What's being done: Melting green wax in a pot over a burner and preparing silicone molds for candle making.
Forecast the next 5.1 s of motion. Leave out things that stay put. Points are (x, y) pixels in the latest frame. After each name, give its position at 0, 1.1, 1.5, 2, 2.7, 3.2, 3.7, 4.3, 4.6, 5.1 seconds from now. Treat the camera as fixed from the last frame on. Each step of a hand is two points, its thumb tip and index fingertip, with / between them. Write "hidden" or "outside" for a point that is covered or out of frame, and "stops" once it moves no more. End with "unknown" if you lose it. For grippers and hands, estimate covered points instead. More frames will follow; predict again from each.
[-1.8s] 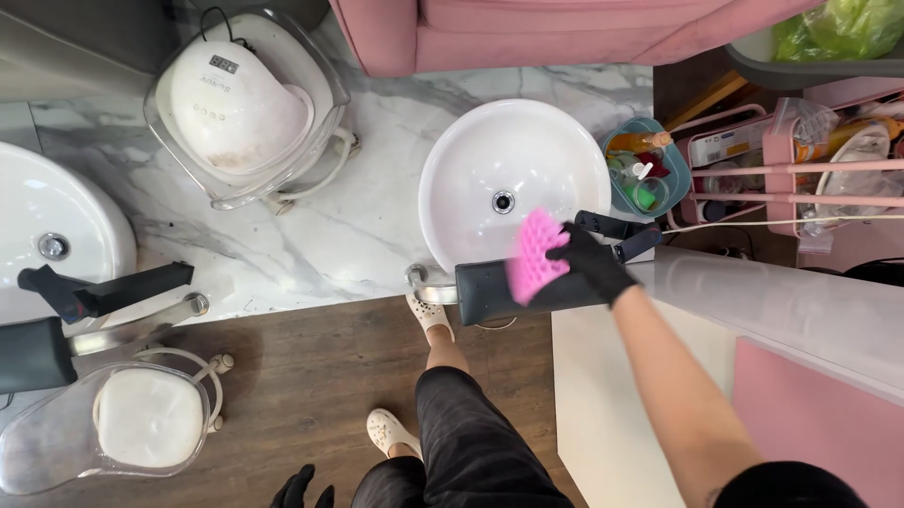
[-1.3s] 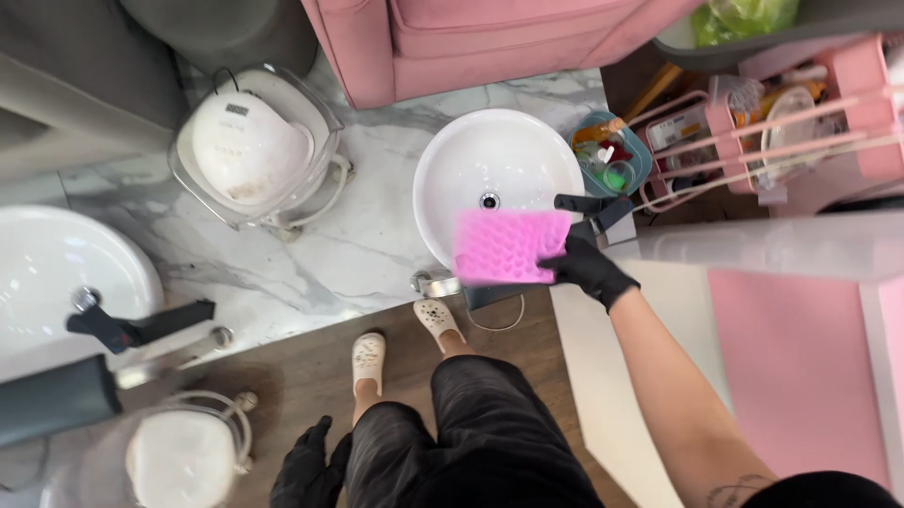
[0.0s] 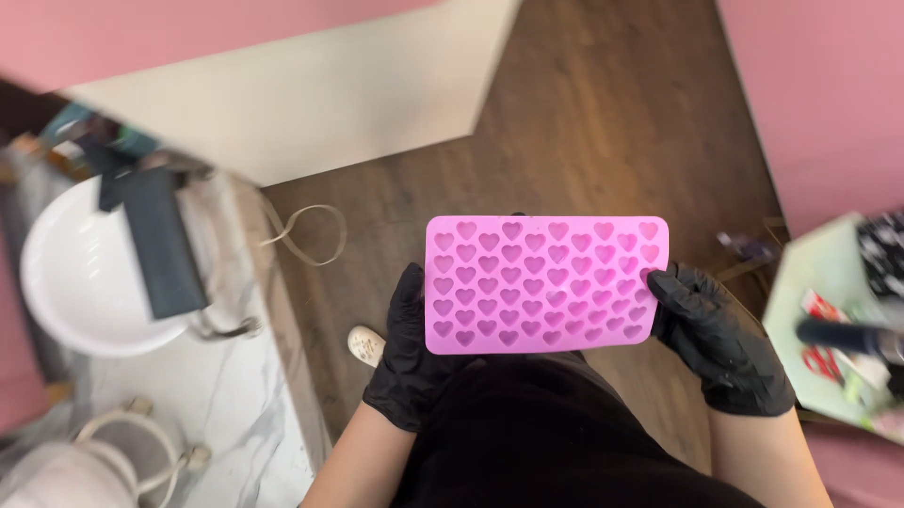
pink silicone heart mold: (545, 284) outside outside (717, 487) outside outside outside outside outside outside
left hand: (415, 275)/(469, 255) outside outside (717, 495)/(690, 438) outside outside outside outside outside outside
right hand: (670, 279)/(639, 273) outside outside (720, 454)/(719, 457) outside outside outside outside outside outside

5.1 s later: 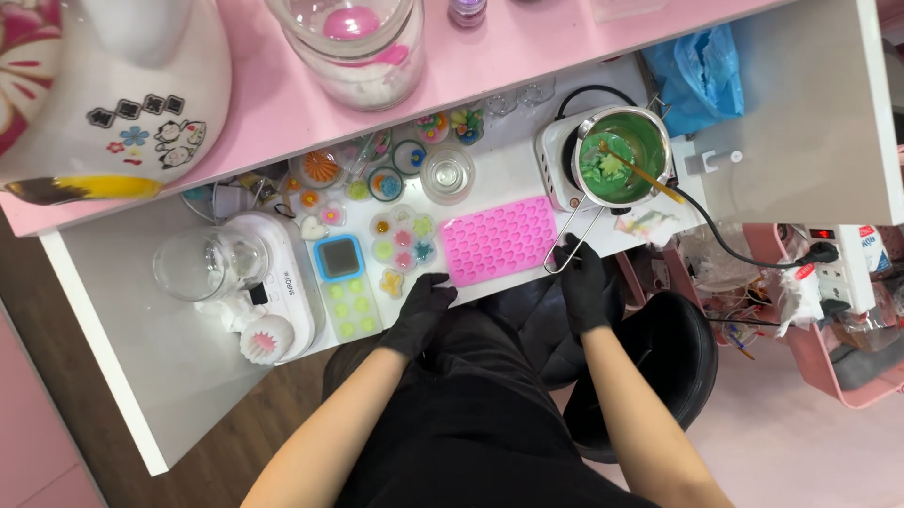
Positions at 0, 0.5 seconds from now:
left hand: (451, 293)/(445, 280) (367, 393)/(371, 376)
right hand: (558, 256)/(564, 243) (634, 440)/(648, 459)

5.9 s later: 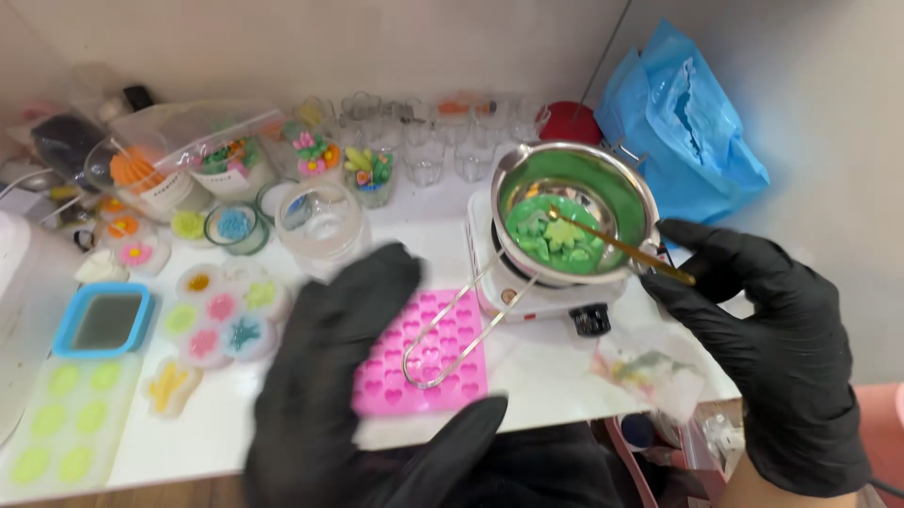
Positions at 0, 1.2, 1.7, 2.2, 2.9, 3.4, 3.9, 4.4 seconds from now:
long gold stirring spoon: (621, 247) (665, 193) (689, 196) (675, 223) (657, 247) (674, 233) (633, 238) (624, 243)
left hand: (481, 487)/(404, 374) (483, 316)/(464, 239) (483, 318)/(464, 240) (496, 315)/(478, 240) (483, 315)/(464, 240) stops
right hand: (661, 289)/(685, 222) (692, 156)/(671, 168) (707, 164)/(702, 173) (709, 187)/(689, 199) (661, 211)/(670, 225) (670, 211)/(668, 224) (636, 212)/(638, 226) (624, 218)/(631, 219)

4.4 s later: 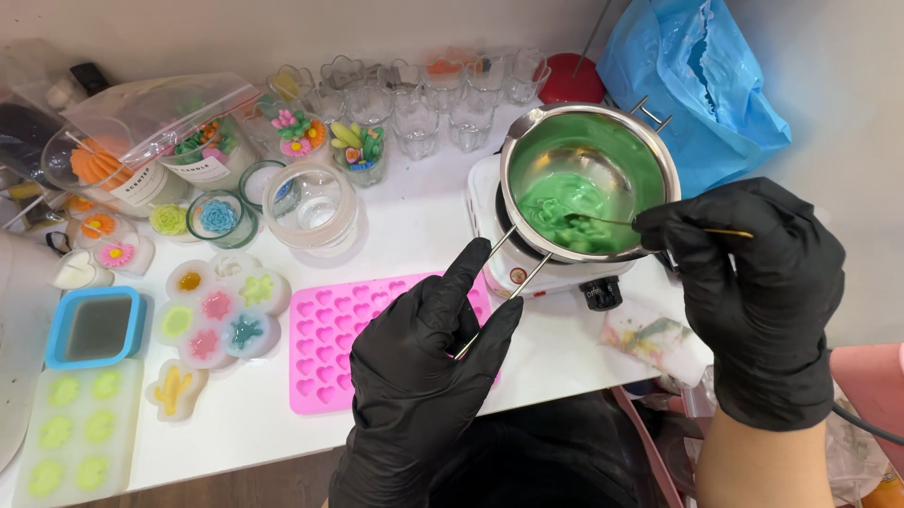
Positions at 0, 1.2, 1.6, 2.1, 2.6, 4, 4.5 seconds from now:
steel melting pot with wire handle: (589, 182) (591, 183) (594, 181) (587, 181) (574, 174) hidden (694, 242)
long gold stirring spoon: (653, 226) (711, 171) (674, 189) (690, 222) (674, 228) stops
digital probe thermometer: (685, 248) (685, 248) (685, 248) (685, 248) (685, 248) (839, 256) outside
left hand: (510, 315)/(481, 240) (515, 318)/(489, 246) (517, 313)/(491, 240) (505, 314)/(480, 242) (489, 324)/(459, 244) (897, 311)/(817, 250) outside/(903, 126)
right hand: (668, 209)/(678, 211) (760, 137)/(735, 151) (726, 161)/(697, 171) (736, 203)/(728, 203) (739, 258)/(752, 236) outside outside

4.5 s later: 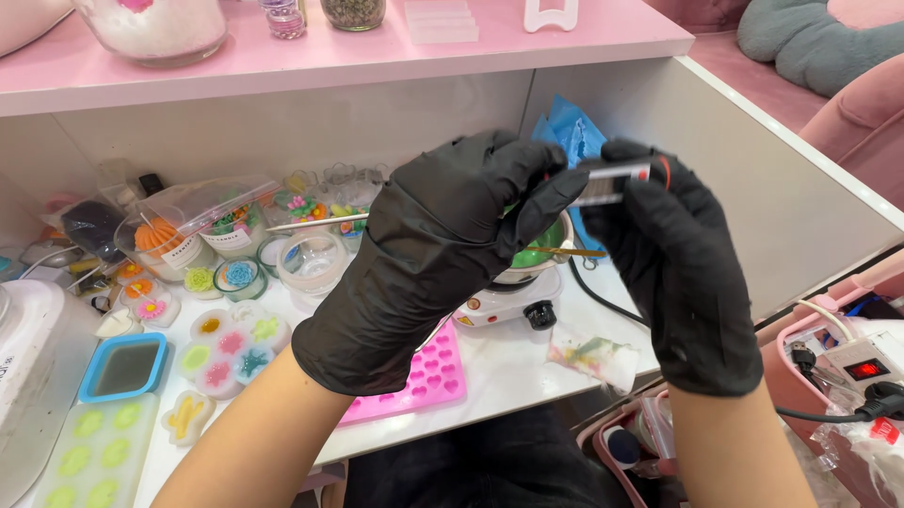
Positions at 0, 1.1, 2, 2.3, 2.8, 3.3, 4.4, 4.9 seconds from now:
digital probe thermometer: (593, 185) (580, 134) stops
left hand: (567, 188)/(554, 161) (310, 330)/(311, 312) (314, 329)/(311, 307) (314, 329)/(313, 309) (318, 330)/(318, 308) stops
right hand: (641, 183)/(623, 155) (636, 74)/(603, 65) (637, 74)/(601, 58) (633, 78)/(600, 60) (617, 94)/(601, 62) (627, 79)/(598, 62) (620, 86)/(597, 63) (627, 79)/(595, 64)

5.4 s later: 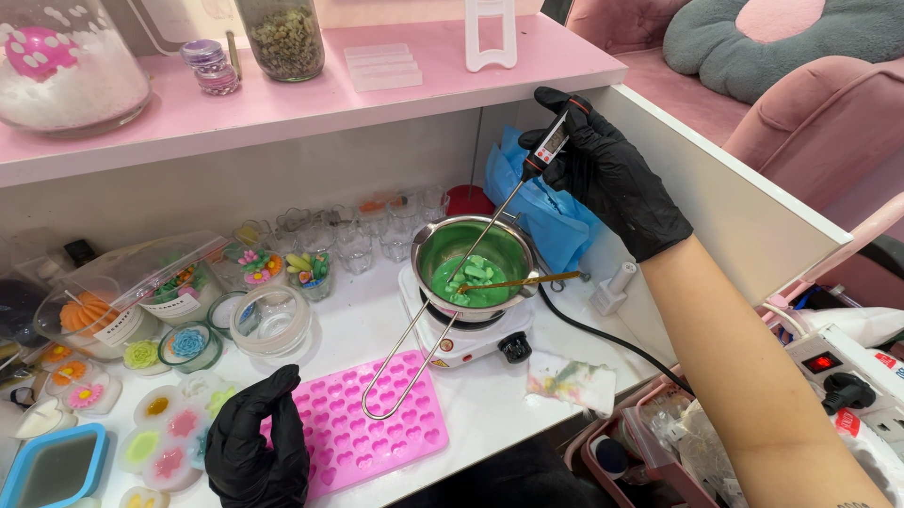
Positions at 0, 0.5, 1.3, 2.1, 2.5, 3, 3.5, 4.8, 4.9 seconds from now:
digital probe thermometer: (534, 165) (533, 166) (533, 168) (533, 167) (536, 165) (536, 166) (542, 163) outside outside
left hand: (285, 398)/(283, 372) (284, 398)/(281, 373) (282, 400)/(281, 375) (283, 401)/(282, 373) (284, 399)/(284, 372) (286, 397)/(283, 371) (285, 392)/(286, 368) (576, 462)/(590, 418) (573, 458)/(591, 415)
right hand: (577, 107)/(543, 94) (581, 108)/(544, 104) (577, 109)/(541, 104) (574, 113)/(543, 103) (580, 108)/(544, 102) (577, 111)/(544, 101) (539, 157)/(559, 84) outside outside

